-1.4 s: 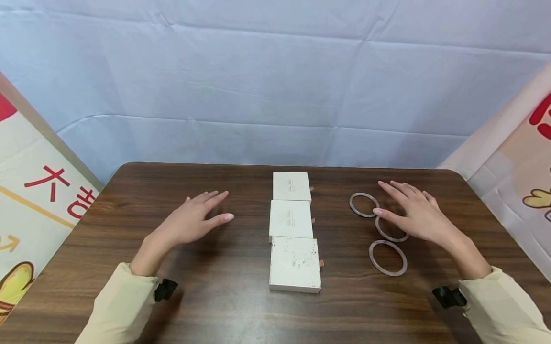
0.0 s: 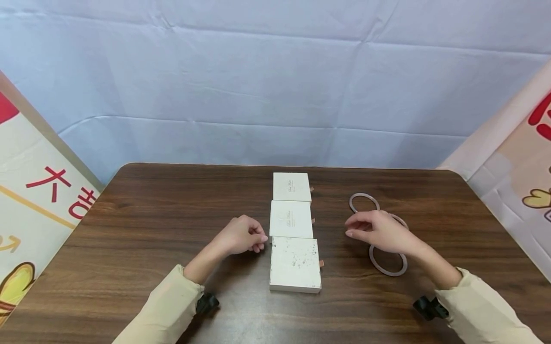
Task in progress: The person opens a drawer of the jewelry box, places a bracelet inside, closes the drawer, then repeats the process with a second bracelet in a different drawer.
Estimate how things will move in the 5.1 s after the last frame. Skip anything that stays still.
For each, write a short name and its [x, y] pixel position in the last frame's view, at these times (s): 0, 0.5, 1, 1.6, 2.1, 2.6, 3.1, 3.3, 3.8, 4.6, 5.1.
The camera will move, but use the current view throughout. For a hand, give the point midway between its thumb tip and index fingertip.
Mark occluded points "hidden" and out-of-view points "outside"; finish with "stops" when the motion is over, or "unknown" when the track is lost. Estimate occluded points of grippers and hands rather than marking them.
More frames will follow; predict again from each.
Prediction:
right hand: [352, 230] [344, 238] [335, 247] [329, 256] [328, 259] stops

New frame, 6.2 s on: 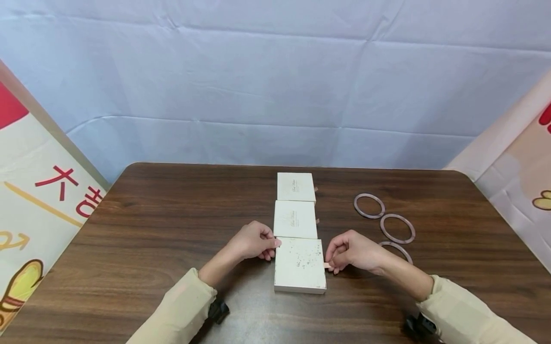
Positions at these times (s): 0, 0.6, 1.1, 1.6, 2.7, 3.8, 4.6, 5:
black-lined jewelry box drawer with pull tab: [325, 265] [325, 265] [327, 265] [330, 265] [333, 264] [341, 265] [346, 265] [347, 265]
right hand: [336, 263] [337, 263] [343, 263] [350, 263] [356, 263] [370, 262] [379, 260] [380, 261]

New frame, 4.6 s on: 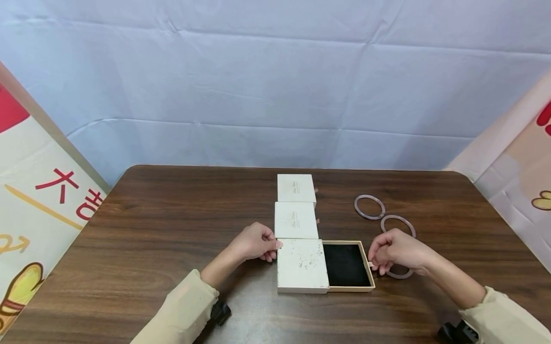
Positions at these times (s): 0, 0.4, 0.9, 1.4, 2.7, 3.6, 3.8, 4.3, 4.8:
pale lilac bangle bracelet: [394, 261] [394, 261] [394, 261] [394, 261] [394, 264] [396, 263] [398, 260] [401, 253] [397, 246]
right hand: [380, 261] [381, 262] [384, 256] [397, 237] [406, 250] [410, 253] [412, 250] [417, 241] [413, 234]

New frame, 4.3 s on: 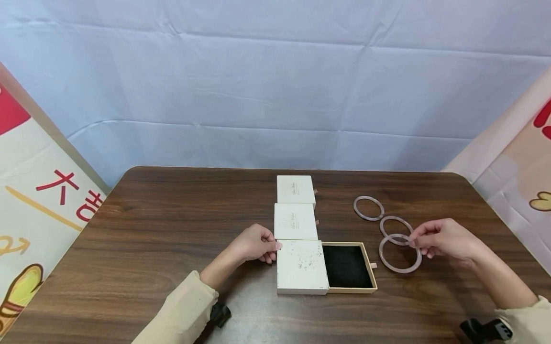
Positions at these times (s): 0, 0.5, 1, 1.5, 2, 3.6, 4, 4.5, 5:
pale lilac bangle bracelet: [400, 253] [396, 247] [382, 246] [367, 257] [358, 261] [346, 269] stops
right hand: [416, 242] [412, 235] [400, 232] [383, 243] [375, 248] [375, 250] [378, 253] [378, 261] [377, 264]

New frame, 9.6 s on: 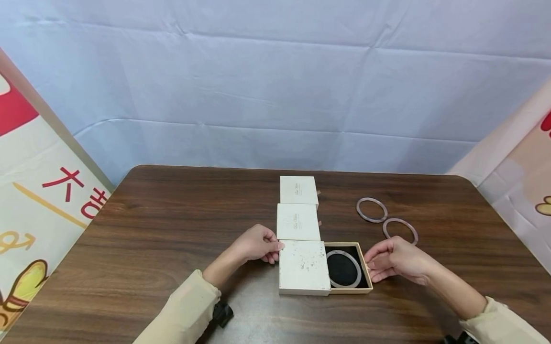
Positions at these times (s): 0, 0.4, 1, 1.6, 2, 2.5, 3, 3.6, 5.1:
black-lined jewelry box drawer with pull tab: [347, 267] [346, 266] [344, 267] [340, 268] [337, 267] [334, 268] [331, 268] stops
right hand: [372, 266] [370, 264] [366, 265] [359, 265] [355, 266] [349, 265] [342, 265] [337, 265] [335, 266]

